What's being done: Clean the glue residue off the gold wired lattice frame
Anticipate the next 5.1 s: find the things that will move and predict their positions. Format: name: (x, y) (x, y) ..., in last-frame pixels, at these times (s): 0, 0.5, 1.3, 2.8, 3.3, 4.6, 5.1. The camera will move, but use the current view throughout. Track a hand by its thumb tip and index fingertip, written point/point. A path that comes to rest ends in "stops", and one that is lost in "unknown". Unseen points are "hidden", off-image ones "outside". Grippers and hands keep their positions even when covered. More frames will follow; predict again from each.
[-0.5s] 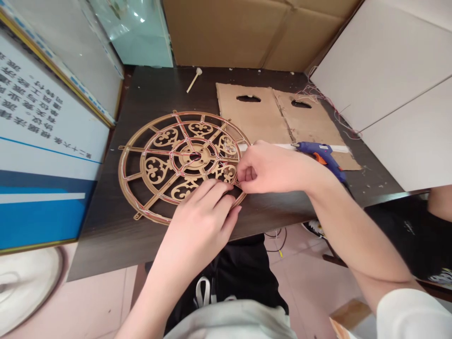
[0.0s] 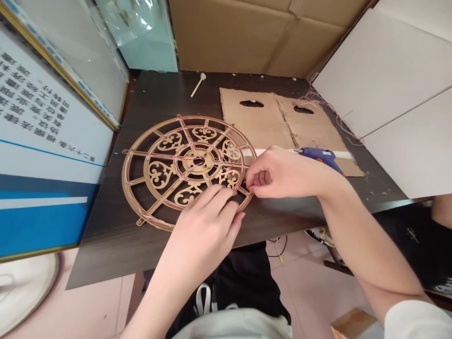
left hand: (239, 211)/(237, 215) (238, 211)/(237, 215) (238, 210)/(241, 208) (215, 224)/(231, 225) (218, 222)/(233, 224) (218, 223)/(230, 223) (218, 223)/(230, 221)
right hand: (259, 189)/(254, 197) (256, 192)/(254, 199) (253, 190)/(257, 195) (295, 191)/(295, 207) (293, 183)/(295, 206) (288, 185)/(295, 207) (289, 185)/(295, 207)

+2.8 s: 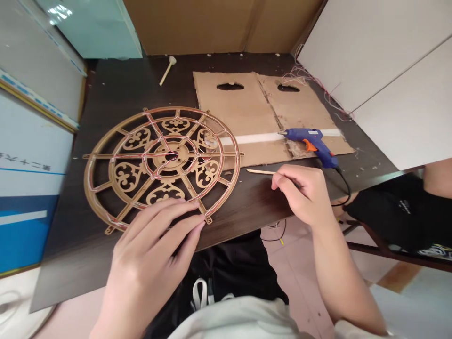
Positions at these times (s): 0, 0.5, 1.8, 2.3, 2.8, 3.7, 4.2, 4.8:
left hand: (192, 224)/(206, 223) (195, 221)/(208, 222) (195, 223)/(206, 221) (195, 223)/(205, 220) (184, 225)/(195, 222) unknown
right hand: (277, 178)/(278, 194) (274, 170)/(278, 194) (270, 173)/(278, 195) stops

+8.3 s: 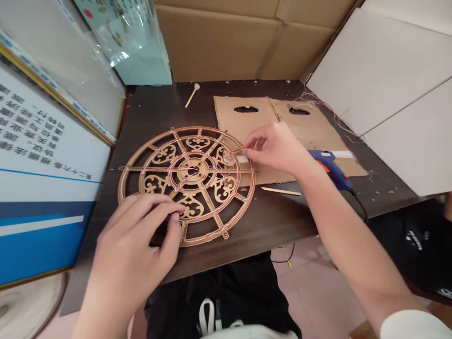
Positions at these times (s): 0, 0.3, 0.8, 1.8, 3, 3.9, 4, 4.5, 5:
gold wired lattice frame: (192, 171) (192, 171) (192, 171) (192, 171) (188, 178) (189, 186) stops
right hand: (249, 151)/(245, 155) (251, 151)/(246, 156) (250, 145)/(246, 150) (230, 161)/(236, 152) (252, 174)/(252, 184) (263, 212)/(256, 216) (258, 216)/(251, 219) (257, 219)/(255, 222) (274, 199)/(266, 198)

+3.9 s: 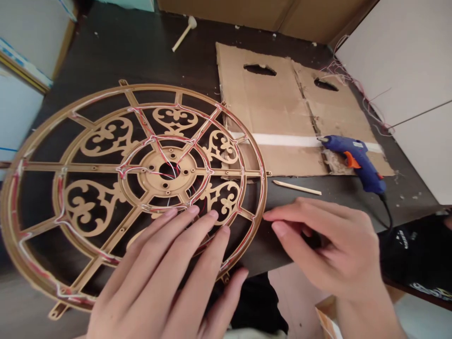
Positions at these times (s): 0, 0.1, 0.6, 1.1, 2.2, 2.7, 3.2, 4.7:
left hand: (224, 265)/(226, 231) (222, 267)/(226, 231) (225, 275)/(229, 231) (229, 262)/(225, 233) (228, 260)/(221, 233) (229, 266)/(219, 238) (230, 268)/(220, 237) (229, 275)/(222, 238)
right hand: (278, 220)/(269, 226) (271, 226)/(261, 230) (268, 228)/(266, 235) (295, 203)/(287, 201) (234, 203)/(228, 216) (222, 202)/(235, 221) (219, 196)/(235, 205) (215, 209)/(228, 220)

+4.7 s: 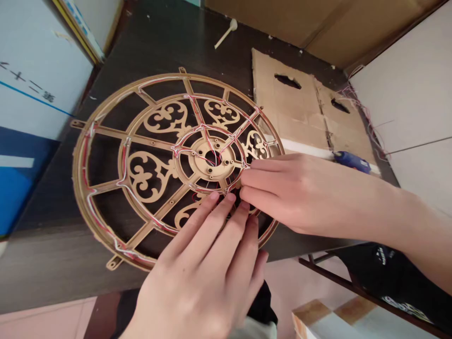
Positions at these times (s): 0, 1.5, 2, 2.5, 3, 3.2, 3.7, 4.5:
right hand: (254, 194)/(258, 207) (253, 186)/(255, 194) (256, 197)/(263, 207) (257, 189)/(257, 201) (260, 184)/(267, 193) (265, 182)/(270, 196) (319, 187)/(355, 217) unknown

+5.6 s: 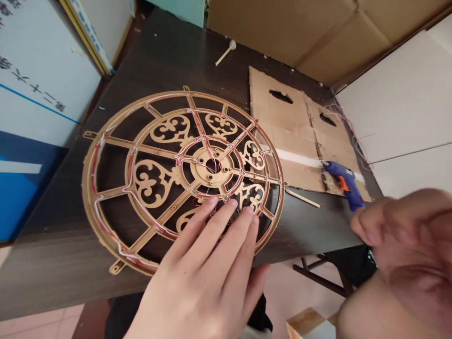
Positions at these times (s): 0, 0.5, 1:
left hand: (260, 257)/(255, 223) (258, 303)/(276, 280) (221, 286)/(240, 276)
right hand: (409, 250)/(416, 279) (284, 302)/(283, 307) (281, 213)/(270, 214)

